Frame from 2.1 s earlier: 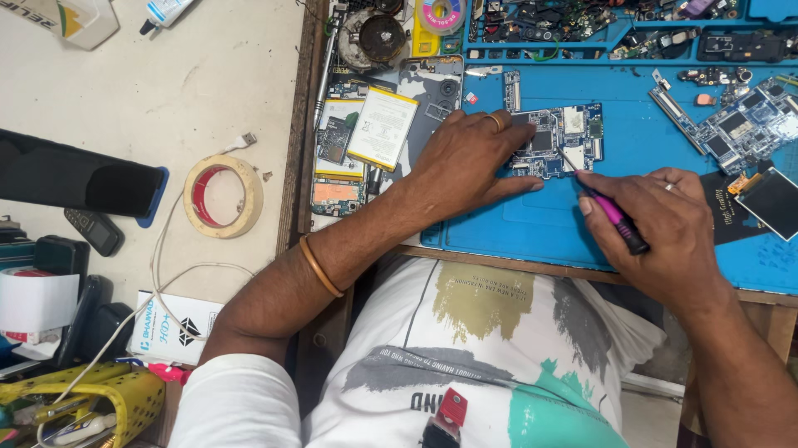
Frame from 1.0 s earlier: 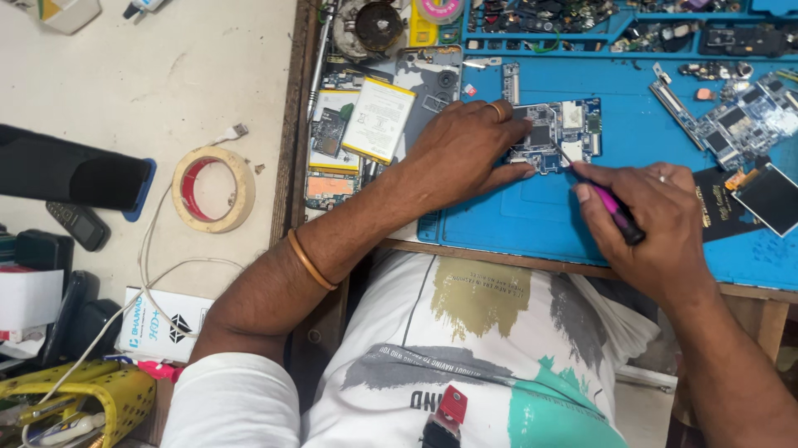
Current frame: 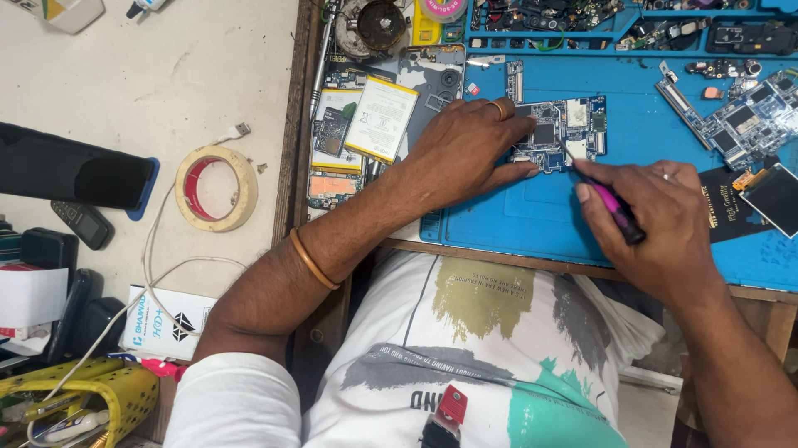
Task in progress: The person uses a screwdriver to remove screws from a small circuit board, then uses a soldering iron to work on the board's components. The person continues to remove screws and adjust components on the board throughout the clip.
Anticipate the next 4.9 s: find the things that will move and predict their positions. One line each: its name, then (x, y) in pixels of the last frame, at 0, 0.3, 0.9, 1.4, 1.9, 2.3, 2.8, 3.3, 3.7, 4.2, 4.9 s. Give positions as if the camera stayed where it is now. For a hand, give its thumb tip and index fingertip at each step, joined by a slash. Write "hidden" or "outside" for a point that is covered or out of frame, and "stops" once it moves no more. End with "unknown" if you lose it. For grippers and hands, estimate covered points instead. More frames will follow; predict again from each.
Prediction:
blue circuit board with two silver shields: (560, 133) (562, 134) (561, 135) (558, 150) (560, 144) (562, 145) (567, 126) (497, 35) outside (531, 47) (582, 79)
pink and black screwdriver: (606, 198) (606, 191) (612, 216) (640, 194) (631, 183) (634, 187) (647, 180) (680, 171) (680, 167) (682, 171) (697, 168)
left hand: (533, 174)/(529, 125) (534, 174)/(531, 125) (531, 175)/(528, 125) (522, 201)/(527, 135) (525, 194)/(535, 127) (525, 196)/(542, 125) (524, 168)/(518, 130) (487, 62)/(509, 14) (462, 31)/(473, 0) (473, 43)/(469, 44) (507, 101)/(517, 84)
right hand: (576, 192)/(577, 166) (576, 191)/(582, 168) (578, 211)/(580, 186) (610, 187)/(615, 170) (609, 183)/(607, 162) (609, 183)/(607, 163) (621, 174)/(624, 156) (654, 156)/(659, 148) (656, 153)/(656, 146) (654, 155)/(657, 149) (671, 154)/(673, 144)

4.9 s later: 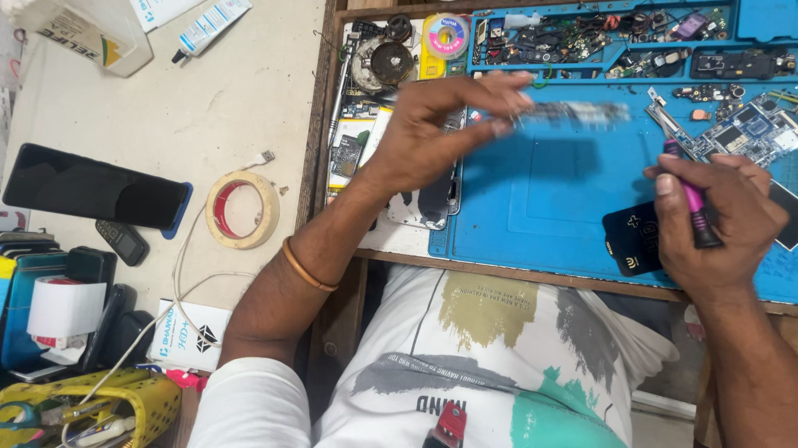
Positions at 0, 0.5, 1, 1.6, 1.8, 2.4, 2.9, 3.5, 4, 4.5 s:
blue circuit board with two silver shields: (567, 115) (535, 192) (554, 163) (554, 168) (554, 167) (552, 169) (554, 175) stops
pink and black screwdriver: (691, 195) (698, 192) (638, 216) (626, 224) (625, 224) (631, 213) (632, 210) (681, 215) (673, 213) (675, 213)
left hand: (501, 134)/(509, 120) (496, 230)/(530, 153) (529, 202)/(532, 130) (525, 211)/(530, 140) (525, 210)/(531, 144) (523, 207)/(531, 143) (518, 206)/(539, 145) stops
right hand: (664, 182)/(666, 173) (674, 181)/(671, 169) (611, 208)/(612, 198) (598, 216)/(600, 208) (597, 216)/(599, 208) (604, 210)/(611, 194) (608, 205)/(616, 190) (682, 189)/(668, 212) (660, 193)/(651, 206) (654, 188)/(650, 202)

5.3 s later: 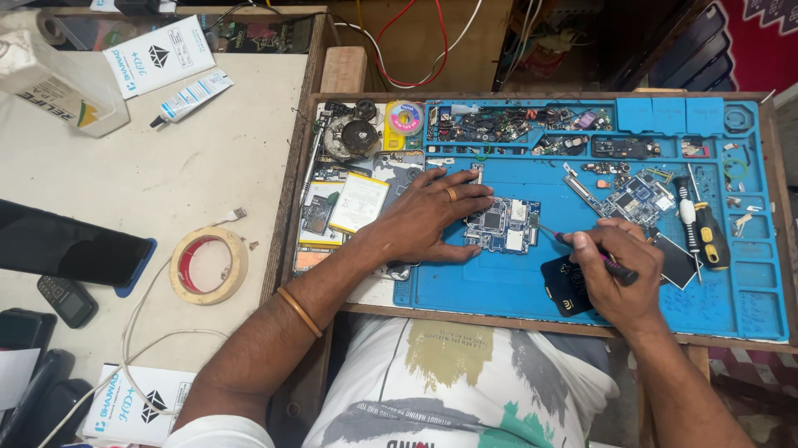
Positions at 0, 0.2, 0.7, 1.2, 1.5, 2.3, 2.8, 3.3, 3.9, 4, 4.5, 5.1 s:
blue circuit board with two silver shields: (503, 225) (504, 224) (504, 224) (511, 227) (509, 225) (488, 236) (482, 241) (481, 240) (483, 244) stops
pink and black screwdriver: (594, 253) (596, 254) (590, 253) (598, 258) (598, 256) (566, 279) (539, 270) (548, 275) (544, 279) (544, 282) (546, 279) (552, 287)
left hand: (473, 254)/(487, 201) (475, 253)/(489, 200) (476, 254)/(488, 209) (476, 256)/(502, 220) (474, 253)/(497, 219) (487, 223)/(496, 182) (489, 231)/(500, 193) (491, 229)/(502, 196) (492, 232)/(499, 201) (493, 233)/(500, 205) (490, 232)/(498, 221) (492, 234)/(499, 220)
right hand: (579, 233)/(572, 239) (579, 234)/(573, 238) (574, 237)/(576, 239) (581, 247)/(583, 245) (581, 248)/(583, 243) (549, 298)/(544, 268) (541, 280)/(526, 267) (531, 278)/(526, 256) (530, 280)/(528, 262) (531, 283)/(528, 269) (525, 278)/(522, 261) (532, 286)/(530, 266)

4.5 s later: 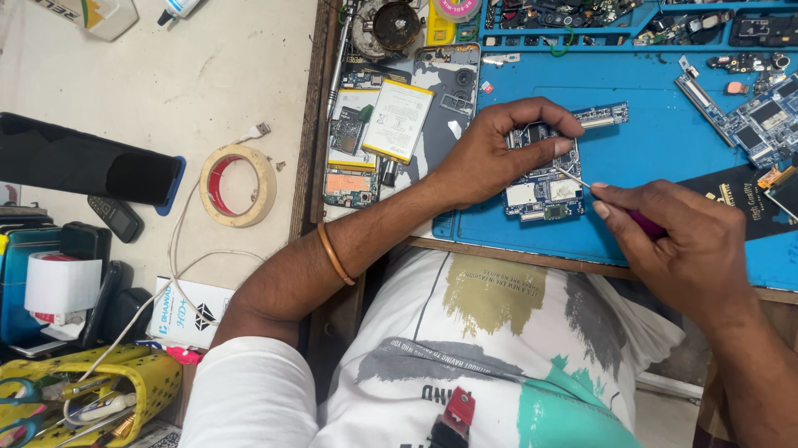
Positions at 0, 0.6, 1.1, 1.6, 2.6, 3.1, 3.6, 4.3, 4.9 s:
blue circuit board with two silver shields: (545, 171) (549, 173) (546, 176) (546, 173) (550, 165) (565, 135) (575, 130) (570, 137) (567, 144)
pink and black screwdriver: (640, 219) (649, 231) (603, 204) (639, 222) (684, 205) (624, 227) stops
yellow and black screwdriver: outside outside outside outside outside outside outside outside (655, 201)
left hand: (565, 150)/(577, 136) (568, 154)/(579, 135) (568, 162)/(574, 151) (565, 155)/(573, 143) (560, 137)/(582, 97) (557, 133)/(561, 70) (558, 128)/(558, 71) (558, 132)/(566, 81) (564, 138)/(574, 89)
right hand: (604, 212)/(603, 189) (613, 222)/(614, 197) (598, 216)/(599, 201) (599, 212)/(601, 188) (642, 188)/(648, 165) outside outside outside (641, 198)/(642, 167)

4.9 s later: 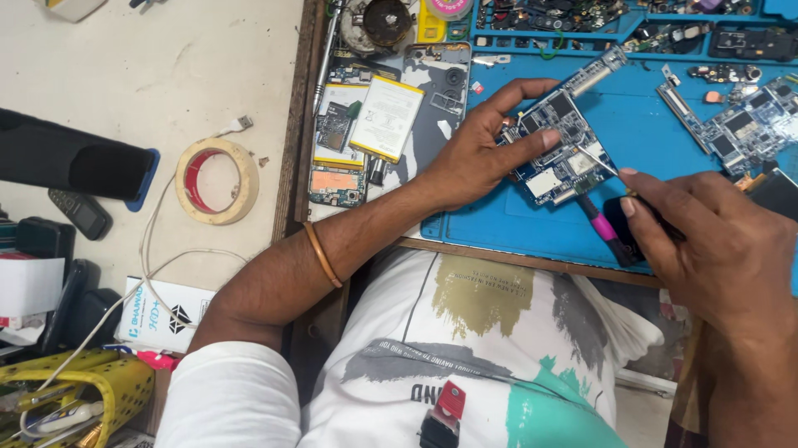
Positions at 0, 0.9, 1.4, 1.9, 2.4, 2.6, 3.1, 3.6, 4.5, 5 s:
blue circuit board with two silver shields: (557, 144) (541, 158) (555, 152) (563, 146) (564, 150) (564, 154) (565, 170) (557, 158) (556, 155) (548, 155)
yellow and black screwdriver: (648, 204) (626, 216) outside outside stops
white and black screwdriver: outside outside outside outside outside outside (732, 190) (678, 212) (654, 216) (648, 215)
blue circuit board with several black chips: (749, 126) (749, 126) (749, 126) (749, 126) (736, 120) (702, 116) stops
left hand: (555, 139)/(565, 90) (557, 154)/(567, 103) (565, 144)/(570, 94) (562, 141)/(570, 71) (554, 142)/(572, 78) (557, 146)/(577, 86) (565, 171)/(582, 103) (558, 159)/(571, 89) (563, 155)/(570, 117) (561, 147)/(569, 120)
right hand: (627, 200)/(629, 170) (590, 208)/(594, 183) outside outside outside outside (681, 192)/(704, 183) (657, 226)/(655, 189) (627, 207)/(632, 178) (617, 207)/(621, 176)

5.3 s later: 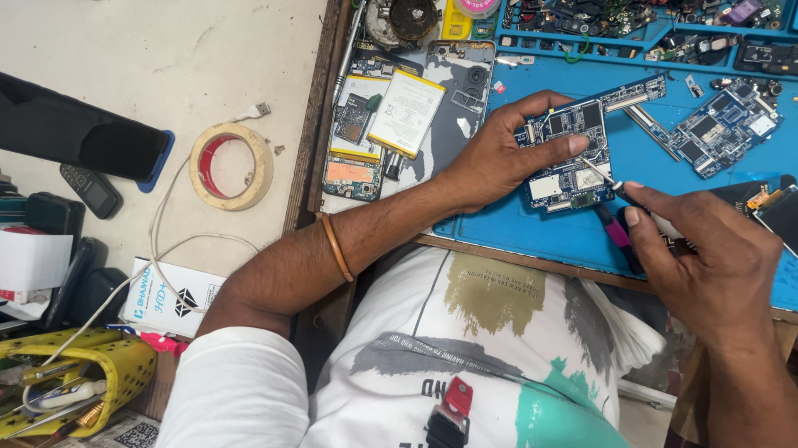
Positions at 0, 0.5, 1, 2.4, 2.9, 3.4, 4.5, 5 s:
blue circuit board with two silver shields: (567, 156) (558, 157) (559, 166) (564, 121) (571, 121) (598, 130) (633, 161) (625, 156)
white and black screwdriver: (662, 221) (649, 224) (629, 202) (666, 205) (686, 204) (724, 204) (730, 207) outside
left hand: (581, 146)/(589, 121) (575, 149)/(581, 119) (581, 169)/(586, 141) (548, 143)/(589, 72) (553, 139)/(580, 65) (577, 155)/(595, 109) (597, 175)/(614, 152) (596, 172)/(611, 143)
right hand: (632, 215)/(637, 189) (615, 210)/(620, 188) (639, 219)/(631, 200) (639, 235)/(642, 177) (655, 214)/(655, 184) (684, 204)/(697, 205) (748, 202)/(764, 191) (763, 224)/(776, 216)

